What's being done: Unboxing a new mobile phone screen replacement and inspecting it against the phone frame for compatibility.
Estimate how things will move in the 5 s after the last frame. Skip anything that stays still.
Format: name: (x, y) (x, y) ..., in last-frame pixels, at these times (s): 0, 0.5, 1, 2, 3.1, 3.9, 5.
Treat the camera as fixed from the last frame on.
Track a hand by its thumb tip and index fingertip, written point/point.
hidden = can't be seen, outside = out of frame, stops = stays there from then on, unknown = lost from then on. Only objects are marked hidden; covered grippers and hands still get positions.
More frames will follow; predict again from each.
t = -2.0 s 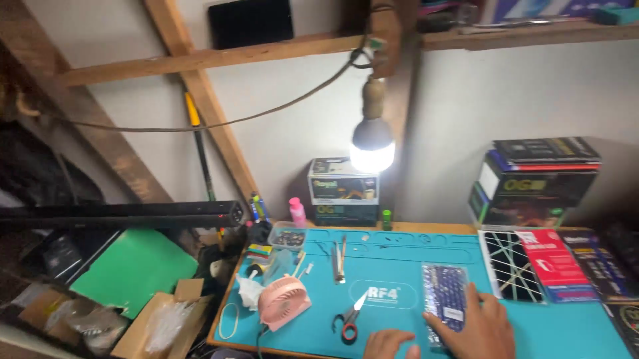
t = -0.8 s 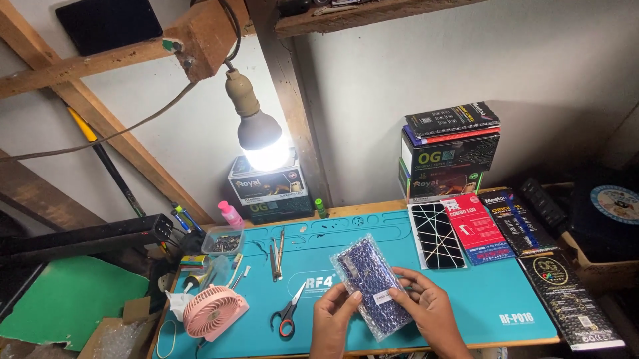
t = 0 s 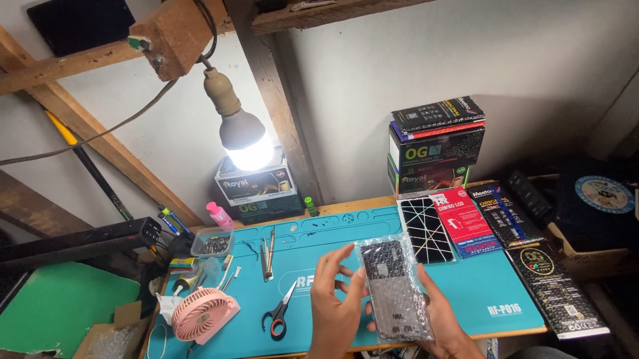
clear bubble wrap sleeve: (393, 289) (431, 317) (427, 336) (369, 289) (391, 263) stops
silver and black phone frame: (393, 289) (397, 304) (386, 315) (285, 262) (380, 263) (383, 261) (344, 266)
left hand: (359, 270)/(354, 244) (358, 256)/(366, 263) (349, 261)/(345, 277) (259, 258)/(245, 253) (403, 296)/(357, 262) (401, 296)/(374, 270) (323, 292)/(331, 275)
right hand: (418, 263)/(369, 277) (406, 277)/(366, 290) (402, 285)/(365, 347) (370, 289)/(386, 253) (403, 266)/(396, 249) (396, 270)/(389, 242) (415, 260)/(407, 244)

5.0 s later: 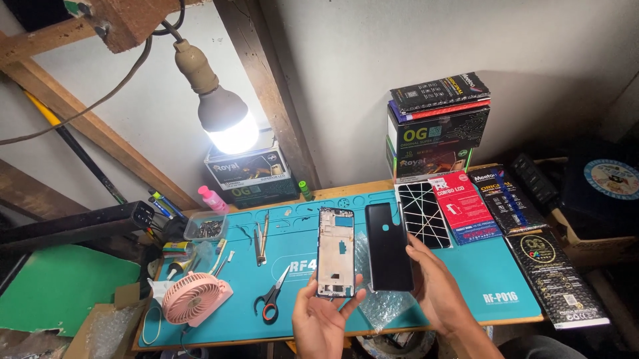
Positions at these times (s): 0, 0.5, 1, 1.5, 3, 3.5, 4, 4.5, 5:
silver and black phone frame: (336, 253) (337, 253) (370, 256) (379, 252) (408, 257) (408, 260) (407, 263) (406, 278) (410, 283)
blue Vivo phone back cover: (387, 247) (371, 267) (370, 255) (369, 243) stops
left hand: (313, 280)/(324, 262) (309, 282)/(331, 262) (342, 284)/(364, 268) (354, 280)/(367, 271) (327, 261)/(338, 264) (329, 266)/(337, 268) (330, 267)/(337, 266) (383, 263)/(401, 234) (399, 264)/(410, 240)
right hand: (410, 249)/(402, 231) (380, 269)/(378, 244) (385, 272)/(385, 243) (395, 265)/(394, 236) (433, 245)/(383, 241) (433, 245)/(385, 241) (433, 246)/(384, 243) (406, 277)/(380, 268) (404, 282)/(384, 275)

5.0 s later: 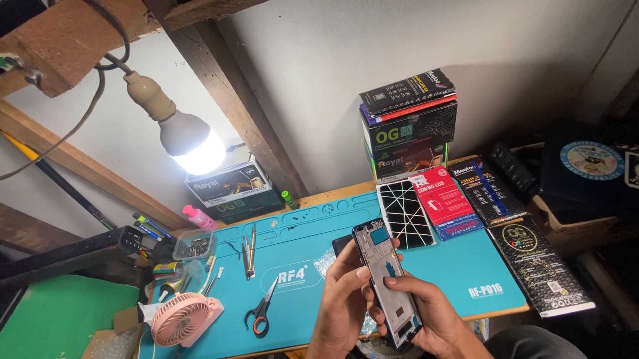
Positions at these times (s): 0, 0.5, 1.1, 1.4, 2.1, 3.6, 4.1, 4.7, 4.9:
silver and black phone frame: (387, 281) (384, 284) (385, 282) (384, 282) (379, 269) (388, 277) (389, 278) (395, 281) (395, 281)
left hand: (369, 265)/(383, 239) (357, 259)/(375, 239) (369, 278)/(377, 237) (367, 278)/(377, 237) (350, 262)/(355, 248) (367, 272)/(371, 257) (369, 273)/(372, 258) (374, 279)/(378, 263) (373, 277)/(378, 262)
right hand: (385, 280)/(367, 275) (381, 283)/(363, 274) (384, 278)/(368, 277) (384, 280)/(366, 271) (376, 269)/(371, 252) (376, 264)/(376, 246) (376, 265)/(377, 247) (382, 270)/(383, 251) (382, 270)/(383, 252)

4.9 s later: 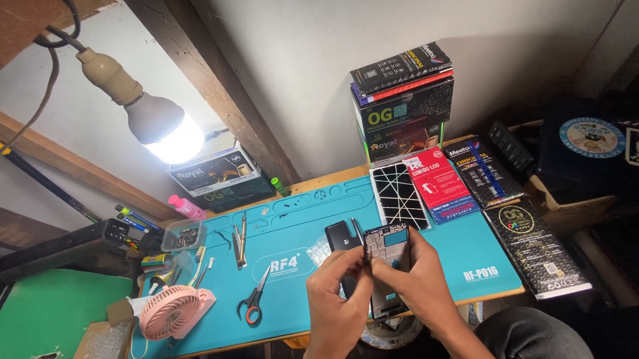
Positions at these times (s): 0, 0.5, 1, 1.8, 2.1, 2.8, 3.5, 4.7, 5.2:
silver and black phone frame: (388, 271) (369, 266) (355, 268) (354, 268) (357, 263) (351, 261) (354, 257) (352, 244) (348, 254)
left hand: (365, 269)/(371, 253) (344, 260)/(343, 243) (365, 256)/(330, 217) (364, 255)/(331, 219) (349, 252)/(332, 223) (353, 246)/(353, 236) (353, 244)/(354, 235) (323, 255)/(325, 258) (305, 246)/(316, 247)
right hand: (375, 260)/(376, 241) (373, 256)/(368, 234) (364, 261)/(356, 235) (364, 266)/(356, 235) (370, 264)/(367, 229) (366, 267)/(361, 225) (371, 264)/(370, 221) (369, 246)/(370, 218) (362, 262)/(370, 224)

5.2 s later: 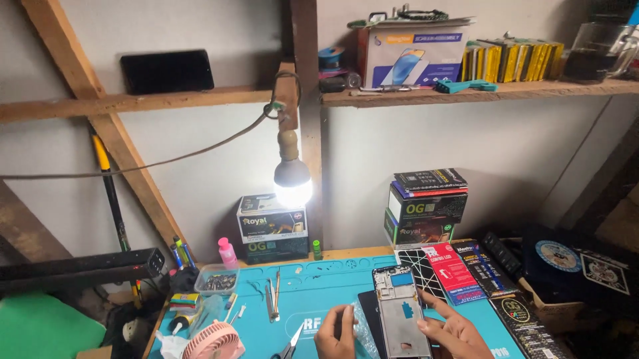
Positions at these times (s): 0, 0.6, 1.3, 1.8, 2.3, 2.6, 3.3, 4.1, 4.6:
silver and black phone frame: (401, 313) (392, 318) (404, 329) (439, 304) (449, 289) (452, 289) (383, 311) stops
blue Vivo phone back cover: (370, 317) (370, 317) (370, 317) (370, 317) (381, 329) (373, 322) (346, 314) (353, 315) (321, 331)
left hand: (348, 307)/(355, 311) (361, 281)/(366, 283) (375, 347)/(385, 341) (359, 343)/(366, 338) (390, 336)/(354, 315) (370, 327)/(364, 328) (320, 298)/(374, 288) (327, 299)/(373, 287) (299, 313)/(340, 304)
right hand: (419, 318)/(417, 290) (410, 323)/(402, 300) (422, 344)/(422, 315) (458, 321)/(459, 293) (469, 301)/(469, 284) (468, 301)/(469, 285) (398, 320)/(398, 303) (391, 324)/(390, 307) (398, 318)/(395, 300)

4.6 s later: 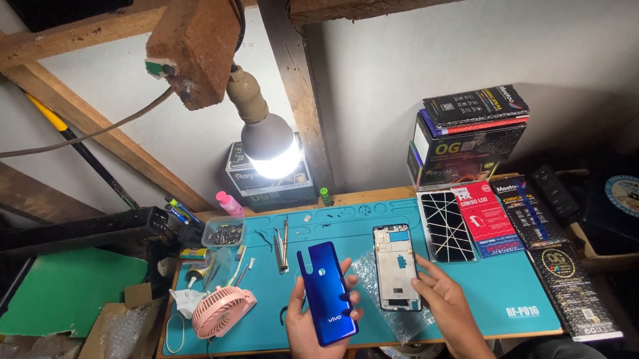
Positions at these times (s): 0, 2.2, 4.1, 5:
silver and black phone frame: (396, 267) (400, 285) (389, 283) (437, 233)
blue Vivo phone back cover: (326, 293) (610, 285) (576, 292) (576, 292)
right hand: (412, 278)/(412, 254) (591, 289)/(606, 270) (383, 302)/(404, 267) (442, 249)/(450, 223)

